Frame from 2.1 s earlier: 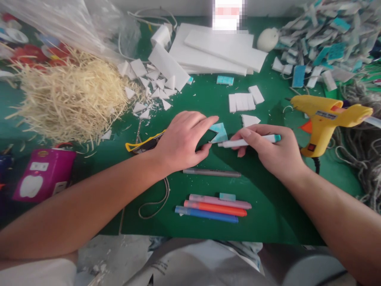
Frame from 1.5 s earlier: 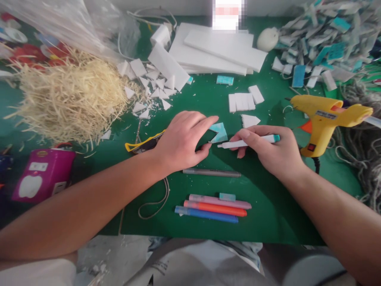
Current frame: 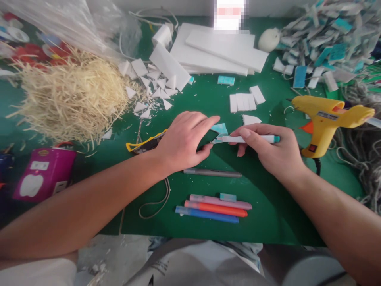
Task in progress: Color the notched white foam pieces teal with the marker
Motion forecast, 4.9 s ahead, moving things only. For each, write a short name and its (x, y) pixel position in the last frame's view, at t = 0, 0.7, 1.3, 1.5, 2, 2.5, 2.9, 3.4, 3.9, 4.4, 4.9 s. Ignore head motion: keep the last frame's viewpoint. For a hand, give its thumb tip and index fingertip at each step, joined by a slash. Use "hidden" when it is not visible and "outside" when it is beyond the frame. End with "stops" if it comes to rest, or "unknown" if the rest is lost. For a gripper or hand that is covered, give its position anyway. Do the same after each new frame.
white marker with teal end: (248, 139) (249, 140) (249, 141) (249, 140) (248, 140) (247, 142) (256, 131) (263, 130) (267, 130) stops
left hand: (207, 140)/(218, 121) (206, 140)/(217, 120) (206, 140)/(219, 120) (206, 140)/(218, 120) (206, 140)/(218, 120) (206, 141)/(218, 121) (205, 140)/(218, 120) (207, 140)/(219, 121) (239, 196)/(227, 197) (236, 198)/(224, 193) (235, 186)/(225, 188)
right hand: (235, 128)/(232, 142) (236, 127)/(233, 141) (234, 129)/(232, 143) (235, 128)/(232, 142) (234, 129)/(232, 143) (234, 130)/(231, 143) (243, 118)/(240, 128) (254, 111)/(246, 127) (260, 108)/(250, 127) (259, 110)/(249, 128) (267, 108)/(253, 125)

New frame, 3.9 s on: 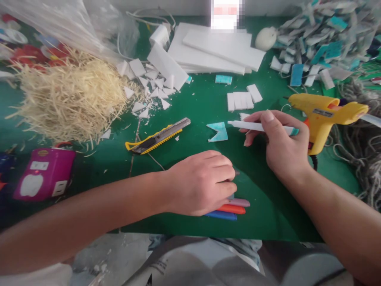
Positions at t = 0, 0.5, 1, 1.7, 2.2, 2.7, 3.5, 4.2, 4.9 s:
white marker with teal end: (263, 127) (263, 128) (265, 127) (266, 110) (264, 111) (259, 113) (268, 123) (263, 112) (264, 116)
teal notched foam piece: (219, 132) (219, 132) (219, 132) (219, 132) (219, 132) (211, 125) stops
white serrated triangular foam piece: (245, 117) (245, 117) (245, 117) (248, 121) (241, 127) (235, 130) (234, 135) stops
translucent teal marker cap: (225, 193) (225, 193) (225, 193) (225, 193) (225, 193) (225, 193) (222, 169) (220, 149) (208, 130)
left hand: (237, 193)/(226, 194) (234, 195)/(222, 191) (233, 183)/(223, 185) (232, 183)/(228, 183) (211, 138)/(221, 117) (206, 129)/(213, 110) (225, 170)/(219, 173) (216, 147)/(219, 146) (208, 130)/(212, 131)
right hand: (256, 106)/(247, 125) (255, 107)/(246, 126) (263, 105)/(249, 123) (252, 128)/(251, 103) (248, 129)/(247, 105) (244, 130)/(243, 108) (254, 120)/(248, 112) (250, 127)/(247, 109) (266, 117)/(254, 116)

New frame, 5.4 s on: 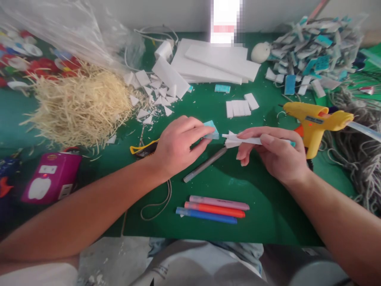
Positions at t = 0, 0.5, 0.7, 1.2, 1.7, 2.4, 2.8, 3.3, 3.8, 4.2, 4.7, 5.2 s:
white marker with teal end: (259, 141) (256, 143) (279, 136) (256, 128) (252, 132) (248, 135) (263, 126) (261, 128) (261, 134) (259, 140) (252, 142) (254, 144)
white serrated triangular foam piece: (232, 141) (232, 141) (232, 141) (233, 140) (229, 141) (226, 143) (224, 144) (222, 144) (213, 142) stops
translucent teal marker cap: (211, 136) (215, 139) (210, 138) (229, 171) (216, 146) (211, 148) hidden hidden hidden hidden hidden hidden
yellow utility knife: (146, 149) (146, 149) (146, 149) (146, 149) (146, 149) (157, 143) stops
left hand: (207, 135)/(213, 132) (212, 140)/(215, 136) (212, 141)/(214, 138) (224, 169)/(224, 169) (210, 146)/(212, 145) (205, 147)/(206, 142) (217, 147)/(220, 139) (204, 159)/(210, 145) (210, 146)/(210, 135) (207, 144)/(210, 133) (210, 144)/(211, 137) (209, 145)/(210, 137)
right hand: (254, 135)/(242, 142) (253, 141)/(240, 148) (270, 121)/(258, 133) (246, 139)/(239, 123) (242, 139)/(234, 127) (237, 144)/(228, 131) (249, 131)/(246, 121) (247, 131)/(243, 123) (248, 130)/(244, 127) (240, 129)/(239, 139) (238, 131)/(235, 142) (238, 132)/(236, 145)

